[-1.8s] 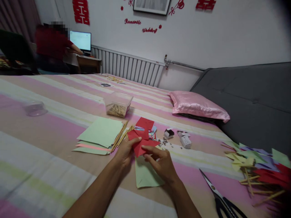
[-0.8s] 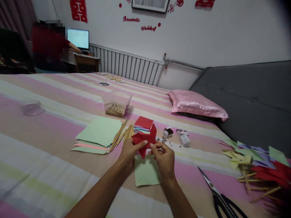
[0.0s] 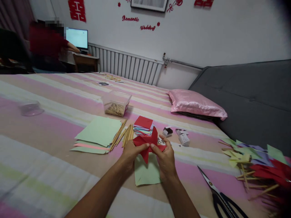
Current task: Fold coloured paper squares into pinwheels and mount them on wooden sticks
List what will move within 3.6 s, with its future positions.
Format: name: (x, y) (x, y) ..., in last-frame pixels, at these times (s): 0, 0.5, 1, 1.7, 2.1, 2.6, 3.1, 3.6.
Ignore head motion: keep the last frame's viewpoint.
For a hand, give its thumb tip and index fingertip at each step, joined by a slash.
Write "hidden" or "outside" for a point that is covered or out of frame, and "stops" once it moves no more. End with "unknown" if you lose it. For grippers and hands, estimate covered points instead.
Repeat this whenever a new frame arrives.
red paper pinwheel: (149, 144) (149, 150) (145, 147) (143, 141) (145, 141) stops
left hand: (150, 144)/(151, 140) (150, 147)/(149, 148) (147, 146)/(142, 147) (144, 141)/(142, 144) (147, 142)/(145, 145) (149, 144)/(149, 143) unknown
right hand: (152, 143)/(160, 135) (152, 147)/(160, 135) (152, 144)/(164, 129) (147, 148)/(146, 148) (149, 145)/(151, 149) stops

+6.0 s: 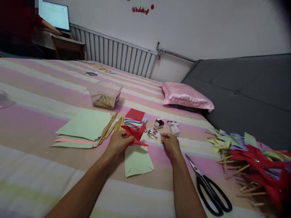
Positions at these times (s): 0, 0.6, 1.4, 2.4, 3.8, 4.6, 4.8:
silver thumbtack: hidden (155, 137) (135, 138) hidden hidden hidden hidden
left hand: (134, 140)/(134, 137) (135, 139)/(134, 139) (136, 136)/(132, 140) (139, 137)/(137, 139) (139, 140)/(141, 137) (138, 141)/(139, 141) (137, 142)/(137, 144)
right hand: (162, 138)/(160, 134) (157, 139)/(155, 137) (138, 139)/(136, 140) (140, 137)/(139, 139) (138, 138)/(136, 134) (137, 139)/(136, 136) (137, 140)/(136, 138)

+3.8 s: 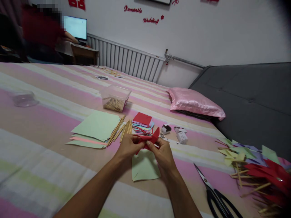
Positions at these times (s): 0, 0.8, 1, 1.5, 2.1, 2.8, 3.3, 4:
red paper pinwheel: (147, 140) (148, 141) (148, 141) (148, 141) (149, 141) (152, 141) (151, 141) (153, 140)
wooden stick: hidden hidden hidden hidden hidden hidden (122, 128) (137, 122)
left hand: (147, 144)/(150, 141) (147, 145)/(147, 145) (146, 145)/(145, 147) (145, 146)/(145, 147) (147, 146)/(145, 148) (129, 127)/(129, 129) (125, 137)/(123, 138) (131, 130)/(132, 132)
right hand: (147, 141)/(144, 137) (146, 143)/(145, 140) (146, 143)/(145, 141) (146, 143)/(144, 141) (146, 142)/(145, 139) (152, 140)/(151, 139) (151, 141)/(151, 140) (153, 140)/(153, 138)

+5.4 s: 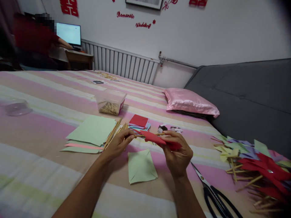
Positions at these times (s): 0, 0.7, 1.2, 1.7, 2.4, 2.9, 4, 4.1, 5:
red paper pinwheel: (158, 140) (161, 144) (161, 144) (161, 144) (161, 144) (161, 145) (159, 124) (159, 123) (128, 128)
wooden stick: (140, 136) (145, 136) (145, 137) (145, 137) (143, 138) (141, 139) (142, 134) (143, 133) (121, 153)
silver thumbtack: hidden hidden hidden hidden hidden hidden (159, 123) (159, 123) (128, 128)
left hand: (134, 136)/(136, 139) (134, 137)/(136, 139) (134, 137)/(135, 139) (135, 137)/(136, 140) (135, 138)/(136, 141) (135, 139)/(136, 142) (137, 138)/(137, 141) (137, 138)/(137, 141) (121, 170)/(121, 167)
right hand: (162, 140)/(163, 139) (162, 142)/(163, 142) (163, 145)/(165, 144) (164, 144)/(165, 145) (165, 144)/(166, 145) (165, 144)/(167, 148) (170, 133)/(172, 132) (164, 134)/(169, 135) (170, 164)/(170, 163)

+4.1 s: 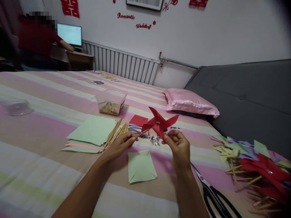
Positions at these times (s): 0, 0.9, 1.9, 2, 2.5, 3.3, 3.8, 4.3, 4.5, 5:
red paper pinwheel: (158, 124) (128, 128) (129, 158) (129, 162) (149, 196) (135, 201) (137, 209) (140, 207) (140, 206) (142, 206)
wooden stick: (143, 133) (121, 153) (116, 194) (116, 201) outside (105, 214) outside outside outside outside
silver thumbtack: (158, 123) (128, 128) (129, 158) (129, 162) (149, 194) (135, 201) (137, 207) (140, 205) (140, 206) (143, 206)
left hand: (136, 138)/(137, 141) (121, 170)/(121, 166) outside/(114, 213) outside outside outside outside outside outside outside
right hand: (164, 135)/(169, 135) (170, 164)/(169, 163) (162, 205)/(167, 181) (147, 216)/(162, 186) outside outside outside outside outside outside

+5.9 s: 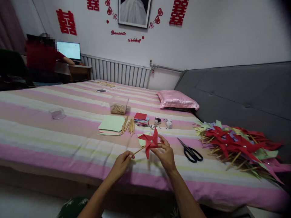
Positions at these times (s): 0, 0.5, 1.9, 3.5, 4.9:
red paper pinwheel: (151, 142) (150, 142) (147, 143) (146, 132) (143, 133)
wooden stick: (139, 151) (138, 151) (133, 147) (136, 144) (143, 147)
silver thumbtack: (151, 142) (150, 141) hidden (146, 132) hidden
left hand: (133, 155)/(134, 159) (132, 154)/(133, 159) (124, 151)/(127, 151) (132, 151)/(133, 152) (148, 152)/(149, 153)
right hand: (152, 148)/(152, 145) (152, 148)/(152, 145) (156, 148)/(153, 141) (150, 150)/(150, 141) (142, 156)/(144, 139)

